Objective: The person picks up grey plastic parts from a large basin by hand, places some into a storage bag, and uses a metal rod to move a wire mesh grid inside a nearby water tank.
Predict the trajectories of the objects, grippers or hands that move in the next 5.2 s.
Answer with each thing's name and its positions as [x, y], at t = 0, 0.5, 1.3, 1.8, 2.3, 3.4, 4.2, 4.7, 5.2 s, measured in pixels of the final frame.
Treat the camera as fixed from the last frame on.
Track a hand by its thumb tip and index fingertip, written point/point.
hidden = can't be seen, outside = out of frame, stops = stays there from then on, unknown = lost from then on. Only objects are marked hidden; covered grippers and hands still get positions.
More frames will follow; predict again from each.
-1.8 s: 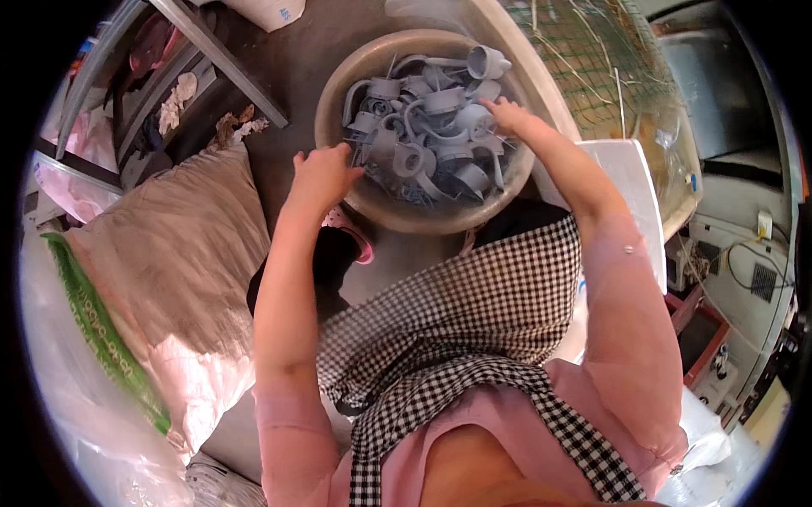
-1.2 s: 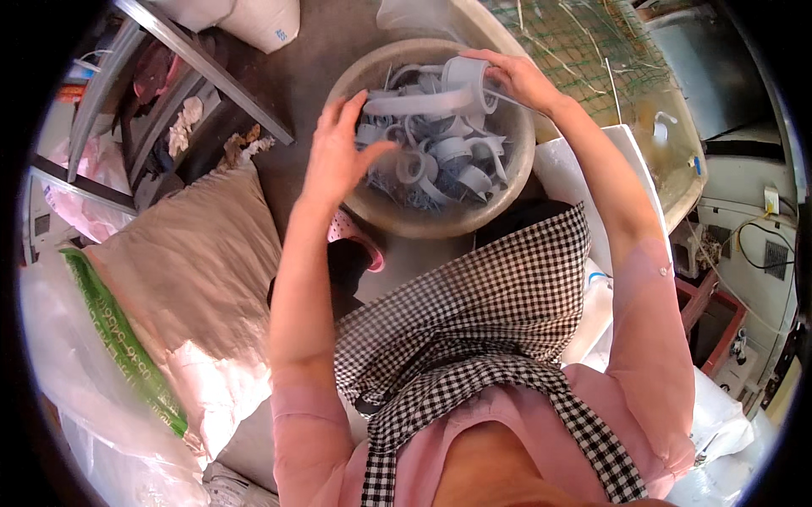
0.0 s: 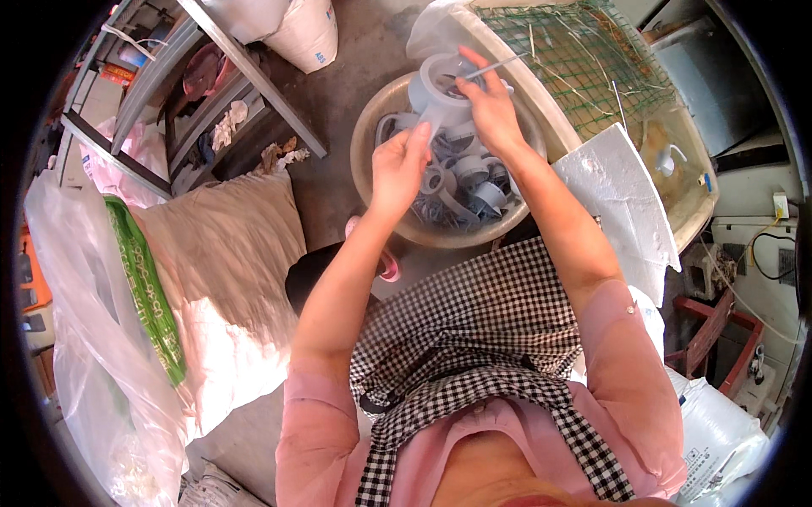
grey plastic ring part with curved handle: [443, 91] [446, 87] [438, 87] [456, 90] [442, 98] [442, 137] [450, 119] [454, 136] [464, 135]
left hand: [429, 133]/[431, 153] [409, 124]/[409, 121] [394, 122]/[398, 123] [442, 141]/[426, 139] [427, 145]/[416, 150] [449, 164]/[421, 131] [454, 150]/[430, 129] [452, 164]/[431, 134] [471, 173]/[464, 148]
right hand: [459, 81]/[460, 51] [468, 72]/[467, 42] [458, 75]/[460, 49] [479, 67]/[478, 46] [462, 79]/[467, 63] [449, 130]/[446, 108] [463, 131]/[463, 96] [461, 127]/[452, 120] [462, 117]/[463, 121]

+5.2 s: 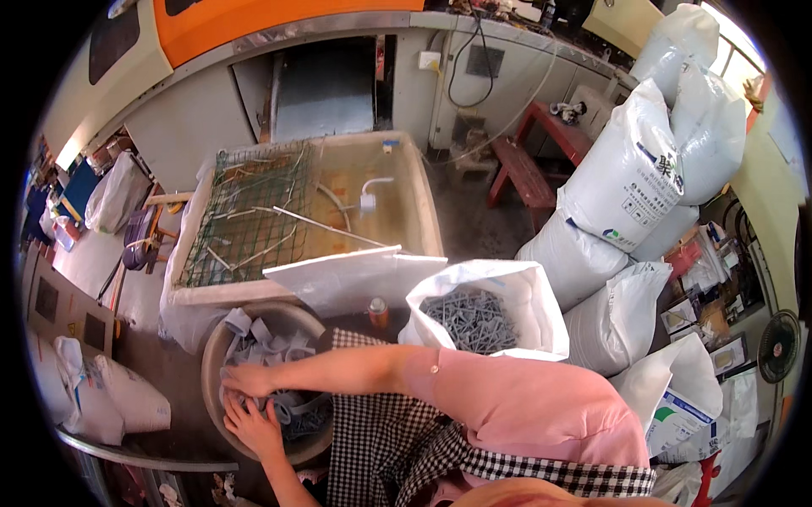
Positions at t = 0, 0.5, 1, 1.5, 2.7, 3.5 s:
grey plastic ring part with curved handle: [237, 388] [229, 394] [230, 404] [232, 395] [189, 488] hidden
left hand: [263, 400]/[244, 396] [256, 402]/[238, 398] [272, 409]/[255, 409] [269, 401]/[246, 400] outside [208, 474]/[207, 474]
right hand: [224, 383]/[232, 378] [217, 384]/[222, 378] [254, 407]/[241, 398] [219, 375]/[219, 368] [187, 409]/[165, 400] [240, 401]/[246, 405]

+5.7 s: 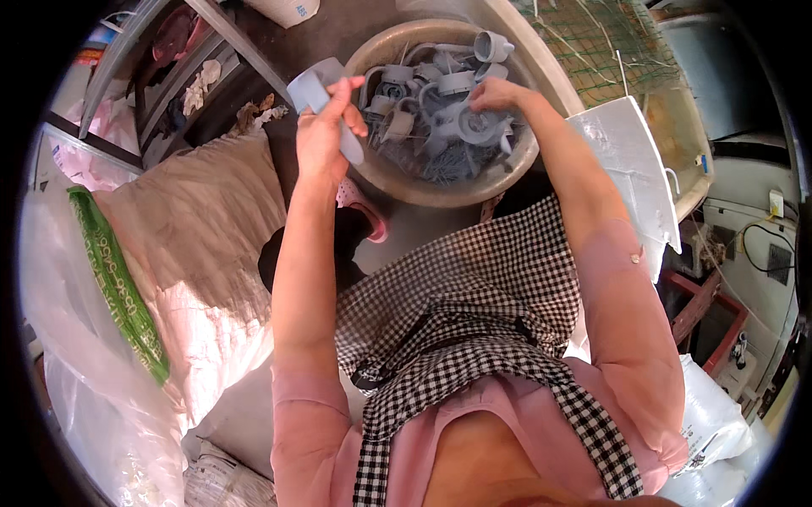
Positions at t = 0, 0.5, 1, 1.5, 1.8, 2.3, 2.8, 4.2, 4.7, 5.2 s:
grey plastic ring part with curved handle: [322, 94] [389, 96] [356, 94] [371, 88] [382, 105] [386, 92] [381, 74] [370, 90] [419, 85] [386, 93]
grey plastic ring part with curved handle: [477, 124] [483, 97] [420, 62] [426, 67] [433, 82] [436, 72] [439, 53] hidden hidden hidden
long metal rod: hidden hidden hidden hidden hidden hidden hidden [640, 177] [690, 300] [694, 276]
left hand: [346, 81]/[362, 84] [412, 111]/[434, 114] [388, 81]/[399, 108] [434, 101]/[431, 127] [437, 107]/[433, 132] [441, 109]/[438, 131] [426, 96]/[433, 117] [384, 113]/[382, 129] [436, 106]/[432, 124] [407, 111]/[406, 128]
right hand: [476, 111]/[473, 103] [491, 70]/[465, 65] [424, 83]/[436, 34] [429, 97]/[435, 59] [442, 106]/[441, 74] [436, 94]/[437, 67] [455, 74]/[460, 46] [640, 200]/[642, 196] [691, 305]/[695, 298] [690, 264]/[691, 261]

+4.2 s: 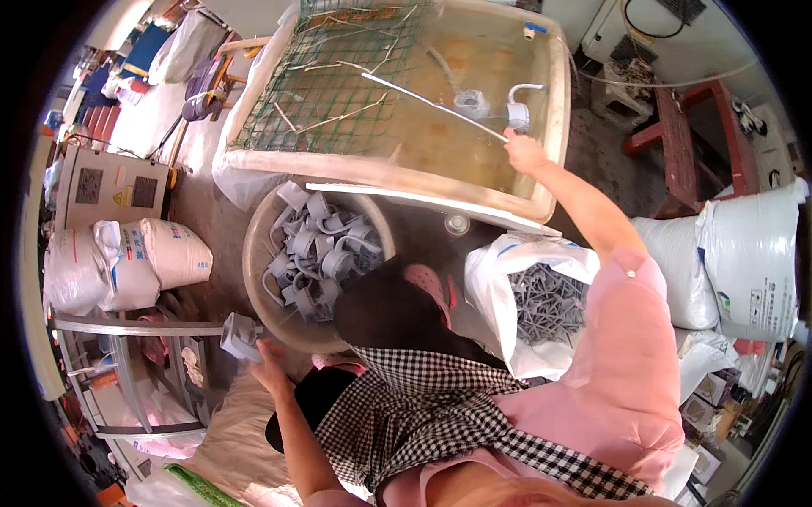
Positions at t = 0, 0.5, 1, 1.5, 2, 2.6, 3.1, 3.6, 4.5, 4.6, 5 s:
grey plastic ring part with curved handle: [241, 336] [249, 319] [246, 334] [245, 341] [251, 336] [248, 340] [249, 328] [249, 320] [247, 312] [248, 310] [258, 298]
long metal rod: [488, 131] [646, 174] [624, 149] [609, 141] [582, 148] [555, 152] [543, 158] [512, 151] [571, 156] [602, 165] [701, 203]
grey plastic ring part with curved handle: [471, 104] [471, 104] [468, 98] [447, 99] [434, 111] hidden hidden hidden hidden hidden hidden
left hand: [256, 342]/[270, 343] [266, 320]/[282, 321] [262, 332]/[277, 333] [262, 340]/[277, 342] [268, 336]/[282, 338] [269, 340]/[281, 343] [273, 330]/[285, 332] [274, 322]/[286, 327] [272, 312]/[284, 316] [273, 309]/[286, 313] [283, 298]/[294, 303]
right hand: [510, 149]/[510, 141] [651, 178]/[650, 163] [606, 146]/[607, 139] [600, 141]/[599, 135] [559, 146]/[560, 144] [541, 152]/[540, 150] [535, 160]/[534, 155] [484, 151]/[482, 146] [581, 161]/[576, 151] [624, 175]/[620, 164] [702, 207]/[701, 198]

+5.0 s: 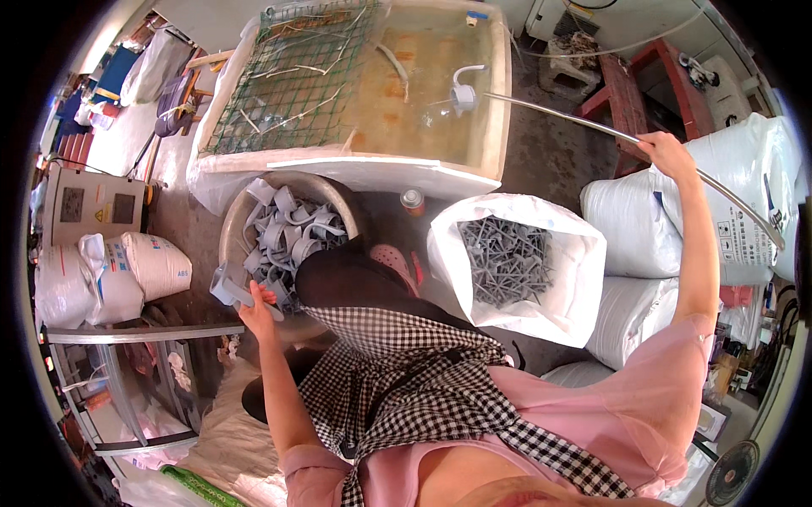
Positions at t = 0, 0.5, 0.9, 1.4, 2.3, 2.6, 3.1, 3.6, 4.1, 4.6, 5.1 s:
grey plastic ring part with curved handle: [230, 285] [228, 303] [227, 302] [226, 295] [228, 299] [219, 310] [223, 299] [235, 299] [237, 295] [235, 298] [236, 303]
long metal rod: [641, 142] [577, 137] [536, 130] [493, 125] [463, 106] [499, 109] [469, 117] [431, 108] [368, 134] [365, 134] [399, 128]
grey plastic ring part with curved handle: [463, 96] [435, 96] [397, 93] [362, 84] hidden hidden hidden hidden hidden hidden hidden
left hand: [252, 283]/[263, 288] [250, 297]/[262, 301] [249, 298]/[260, 302] [249, 294]/[259, 299] [253, 297]/[264, 302] [246, 304]/[256, 308] [252, 298]/[262, 304] [264, 300]/[270, 306] [268, 295]/[274, 301] [265, 297]/[273, 305] [265, 303]/[274, 309]
right hand: [642, 145]/[640, 138] [578, 138]/[578, 135] [534, 130]/[534, 127] [475, 121]/[477, 120] [458, 109]/[456, 106] [518, 110]/[515, 104] [463, 120]/[460, 115] [415, 115]/[411, 110] [360, 141]/[357, 136] [361, 138]/[359, 136] [434, 130]/[431, 125]

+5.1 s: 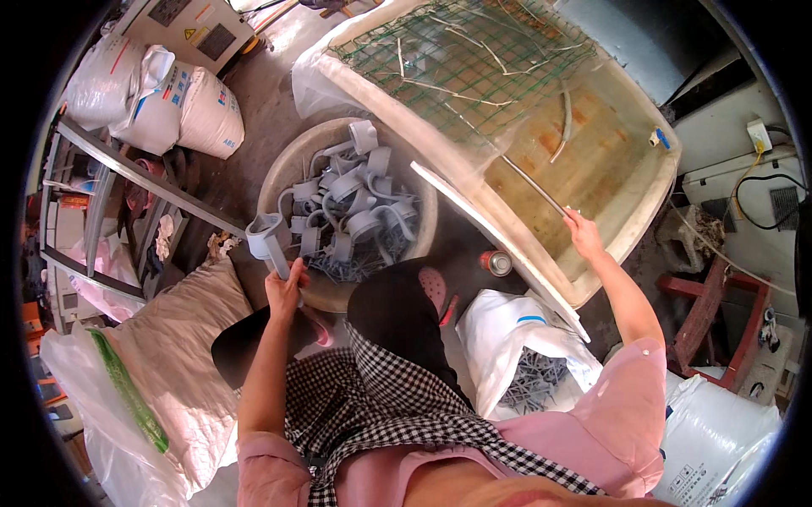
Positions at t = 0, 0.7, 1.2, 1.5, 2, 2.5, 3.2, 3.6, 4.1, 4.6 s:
long metal rod: [538, 188] [546, 182] [535, 170] [544, 169] [523, 160] [529, 178] [505, 165] [508, 165] [504, 169] [515, 169]
white foam board: [504, 241] [504, 241] [504, 241] [504, 241] [484, 235] [481, 244] [476, 249] stops
right hand: [565, 218]/[565, 210] [533, 172]/[533, 166] [524, 158]/[524, 154] [526, 158]/[526, 153] [510, 151]/[510, 146] [513, 169]/[512, 166] [497, 166]/[498, 164] [496, 163]/[495, 166] [495, 167]/[496, 163] [498, 159]/[500, 159]

